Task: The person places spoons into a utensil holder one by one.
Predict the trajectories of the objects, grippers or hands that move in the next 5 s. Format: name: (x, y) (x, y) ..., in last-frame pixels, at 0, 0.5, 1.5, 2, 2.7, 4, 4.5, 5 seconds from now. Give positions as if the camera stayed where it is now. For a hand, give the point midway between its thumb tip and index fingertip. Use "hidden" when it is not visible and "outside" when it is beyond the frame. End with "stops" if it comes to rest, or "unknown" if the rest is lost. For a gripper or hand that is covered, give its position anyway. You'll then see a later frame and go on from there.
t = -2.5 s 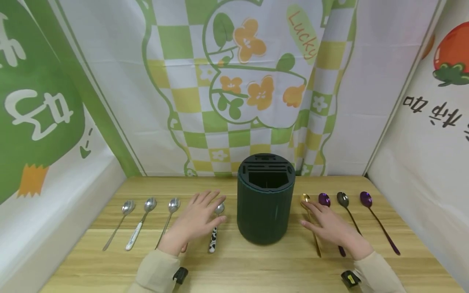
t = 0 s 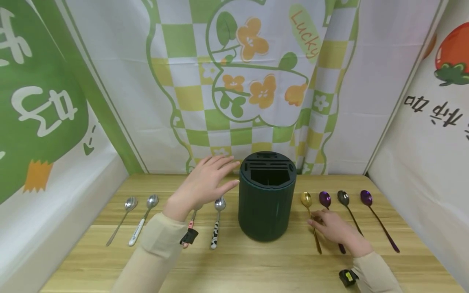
left hand: (232, 172) (239, 172) (248, 173) stops

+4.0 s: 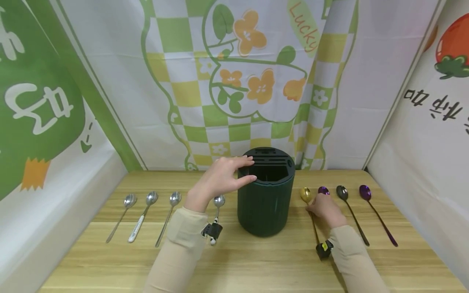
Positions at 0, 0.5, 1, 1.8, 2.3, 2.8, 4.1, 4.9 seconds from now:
gold spoon: (312, 216) (312, 217) (311, 217) (309, 215) (309, 212) (309, 206) (311, 186) (311, 170)
right hand: (303, 207) (303, 209) (302, 210) (301, 207) (301, 205) (301, 199) (303, 178) (302, 164)

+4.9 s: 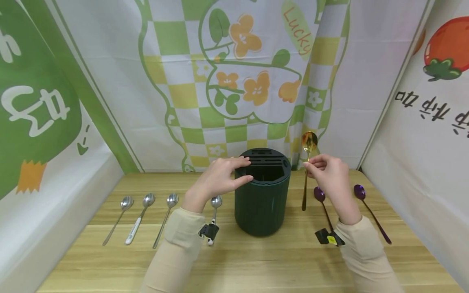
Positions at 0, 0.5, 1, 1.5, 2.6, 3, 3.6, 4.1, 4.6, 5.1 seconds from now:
gold spoon: (306, 169) (305, 163) (305, 155) (303, 148) (298, 127) (292, 125) (287, 133) (285, 138) (284, 142) (284, 145)
right hand: (298, 164) (296, 158) (296, 151) (294, 144) (288, 125) (283, 124) (278, 129) (277, 134) (276, 140) (275, 145)

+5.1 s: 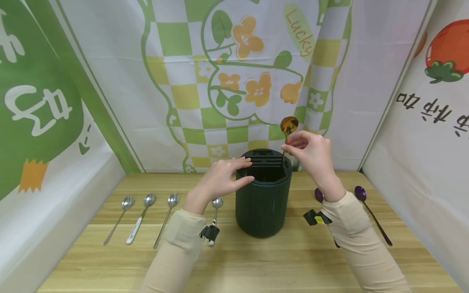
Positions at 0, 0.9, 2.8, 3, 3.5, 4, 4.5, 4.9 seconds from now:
gold spoon: (285, 146) (282, 149) (262, 173) stops
purple spoon: (320, 197) (320, 197) (320, 197) (320, 197) (320, 197) (320, 197) (320, 197) (330, 218)
right hand: (277, 145) (273, 154) (306, 177) (308, 180) (312, 189) (315, 196) (316, 203) (316, 206)

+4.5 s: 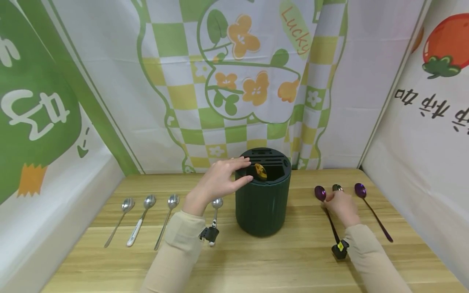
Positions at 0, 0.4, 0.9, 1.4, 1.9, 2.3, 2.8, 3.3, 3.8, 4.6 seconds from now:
purple spoon: (329, 216) (329, 217) (329, 217) (328, 216) (328, 216) (328, 215) (329, 215) (327, 212) (327, 209) (327, 204)

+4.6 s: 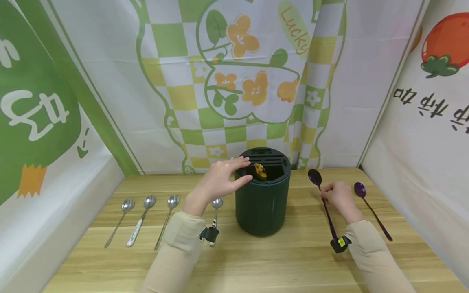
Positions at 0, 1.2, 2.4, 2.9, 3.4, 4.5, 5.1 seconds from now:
purple spoon: (325, 203) (317, 190) (311, 175) (309, 169) (307, 162) (296, 144) (290, 135)
right hand: (312, 193) (307, 180) (301, 166) (299, 161) (297, 154) (287, 138) (281, 128)

